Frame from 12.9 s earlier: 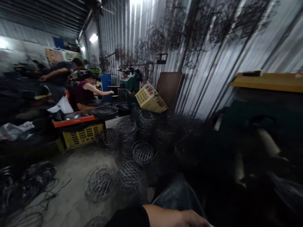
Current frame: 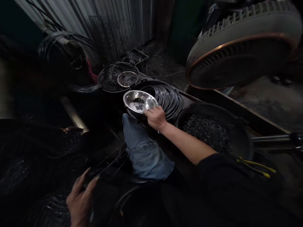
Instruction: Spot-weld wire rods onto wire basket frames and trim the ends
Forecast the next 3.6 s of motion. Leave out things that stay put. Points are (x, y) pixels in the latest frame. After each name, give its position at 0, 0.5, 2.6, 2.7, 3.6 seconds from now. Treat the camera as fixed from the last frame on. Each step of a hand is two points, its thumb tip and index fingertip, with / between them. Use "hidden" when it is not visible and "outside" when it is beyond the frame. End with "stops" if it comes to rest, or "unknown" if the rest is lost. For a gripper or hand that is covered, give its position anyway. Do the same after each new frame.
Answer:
round wire basket frame: (108, 164) (108, 168) (97, 161) (96, 160) (100, 163)
shiny steel bowl: (140, 102) (211, 115) (223, 123) (240, 125) hidden
left hand: (96, 175)/(88, 169) (104, 181)/(89, 172) (104, 179)/(84, 170) (103, 179)/(81, 171) (94, 181)/(79, 171)
right hand: (147, 113)/(143, 112) (207, 127)/(204, 125) (236, 130)/(236, 127) (251, 133)/(251, 130) unknown

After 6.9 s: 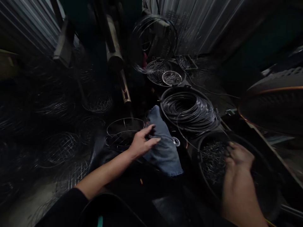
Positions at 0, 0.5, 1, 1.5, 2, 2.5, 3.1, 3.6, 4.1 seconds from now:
round wire basket frame: (125, 133) (122, 136) (118, 138) (113, 122) (126, 110) (126, 104) (126, 100) (125, 99) (128, 100)
thin wire ring: hidden (163, 122) (127, 144) (115, 123) (126, 110) (126, 105) (126, 101) (125, 100) (128, 102)
left hand: (160, 139)/(157, 125) (139, 128)/(138, 119) (114, 147)/(103, 130) (107, 130)/(101, 114) (117, 117)/(120, 110) (119, 111)/(120, 106) (119, 107)/(119, 101) (119, 106)/(119, 100) (120, 111)/(115, 103)

